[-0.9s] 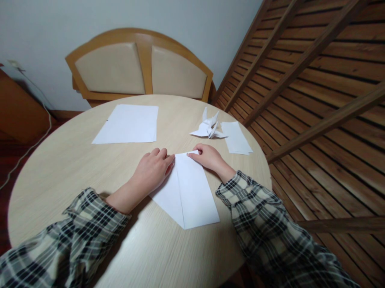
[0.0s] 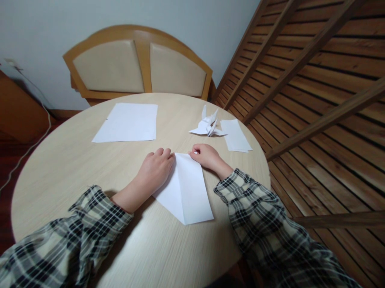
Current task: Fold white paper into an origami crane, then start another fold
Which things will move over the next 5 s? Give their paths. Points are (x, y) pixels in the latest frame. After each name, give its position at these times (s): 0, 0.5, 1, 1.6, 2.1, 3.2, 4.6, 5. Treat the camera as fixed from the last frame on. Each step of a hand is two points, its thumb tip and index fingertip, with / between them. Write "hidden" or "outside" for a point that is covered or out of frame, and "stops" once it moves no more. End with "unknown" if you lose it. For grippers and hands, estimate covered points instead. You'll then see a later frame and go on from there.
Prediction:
white paper folded into a triangle: (171, 190) (171, 189) (173, 191) (172, 181) (173, 181) (173, 180) (174, 179) (175, 177)
rectangular white paper strip: (193, 187) (191, 187) (195, 187) (193, 177) (192, 177) (192, 171) (191, 171) (191, 167)
left hand: (170, 163)/(171, 161) (168, 163)/(171, 160) (174, 164)/(174, 155) (174, 157)/(175, 148) (173, 157)/(173, 148) (175, 164)/(175, 152) stops
right hand: (190, 153)/(195, 157) (190, 154)/(195, 159) (190, 155)/(199, 160) (190, 149)/(198, 154) (192, 152)/(200, 155) (193, 148)/(201, 155) (196, 153)/(204, 157) (192, 148)/(201, 157)

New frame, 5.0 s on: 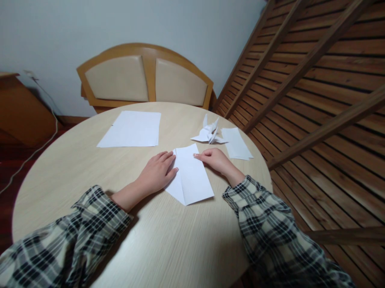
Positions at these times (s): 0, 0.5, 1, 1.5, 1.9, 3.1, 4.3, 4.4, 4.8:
white paper folded into a triangle: (176, 183) (174, 179) (175, 178) (175, 178) (175, 178) (172, 172) (174, 165) stops
rectangular white paper strip: (192, 174) (191, 171) (191, 171) (192, 170) (192, 170) (189, 165) (190, 160) stops
right hand: (193, 154)/(203, 164) (193, 156)/(200, 163) (193, 162)/(200, 165) (196, 152)/(201, 161) (194, 154)/(199, 161) (196, 153)/(202, 160) (193, 161)/(204, 166) stops

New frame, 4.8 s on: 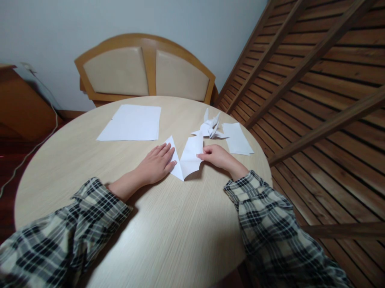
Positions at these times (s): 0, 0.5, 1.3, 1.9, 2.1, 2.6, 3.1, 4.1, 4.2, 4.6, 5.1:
white paper folded into a triangle: (174, 159) (174, 159) (173, 153) (173, 152) (172, 152) (169, 145) (170, 146) stops
rectangular white paper strip: (192, 155) (191, 153) (190, 150) (193, 151) (193, 150) (187, 148) (189, 149) (191, 149) stops

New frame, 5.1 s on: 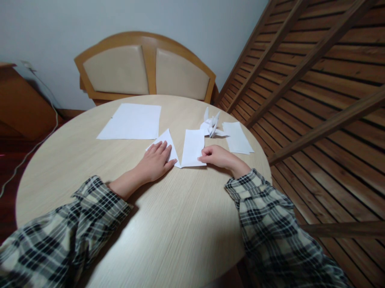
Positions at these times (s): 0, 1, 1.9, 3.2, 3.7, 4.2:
white paper folded into a triangle: (170, 147) hidden (169, 147) (171, 147) (181, 159) (179, 156)
rectangular white paper strip: (194, 148) (193, 152) (246, 114) (239, 137) stops
right hand: (199, 160)/(208, 161) (201, 161)/(209, 161) (257, 128)/(250, 130) (185, 143)/(177, 135) (188, 146)/(188, 144) (189, 143)/(193, 145)

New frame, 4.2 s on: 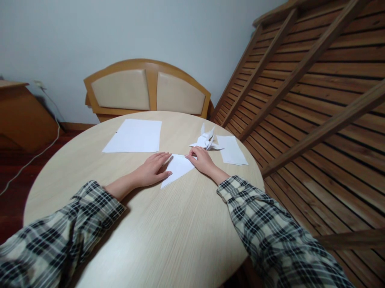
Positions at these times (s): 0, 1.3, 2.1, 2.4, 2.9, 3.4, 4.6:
white paper folded into a triangle: (177, 168) (177, 157) (179, 152) (180, 152) (182, 149) (170, 143) (172, 148)
left hand: (171, 173)/(173, 157) (169, 160)/(161, 171) (169, 165)/(169, 147) (169, 165)/(169, 147) (167, 158)/(170, 150) (153, 145)/(160, 153) (161, 148)/(170, 152)
right hand: (187, 155)/(190, 157) (190, 148)/(193, 151) (193, 144)/(196, 150) (193, 144)/(195, 150) (204, 139)/(189, 149) (186, 151)/(183, 149) (179, 162)/(177, 150)

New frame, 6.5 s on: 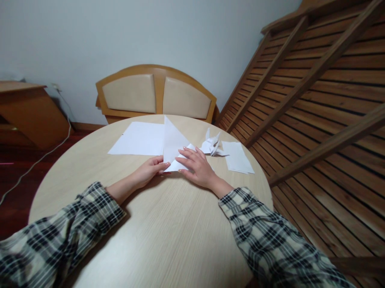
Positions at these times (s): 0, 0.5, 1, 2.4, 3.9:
white paper folded into a triangle: (176, 150) (175, 149) (176, 149) (182, 150) (170, 160)
left hand: (173, 165)/(175, 164) (171, 164)/(174, 164) (172, 165)/(173, 166) (175, 174)/(179, 162) (167, 159)/(167, 157)
right hand: (179, 171)/(176, 159) (179, 172)/(175, 160) (182, 170)/(176, 160) (196, 163)/(189, 148) (190, 160)/(182, 151)

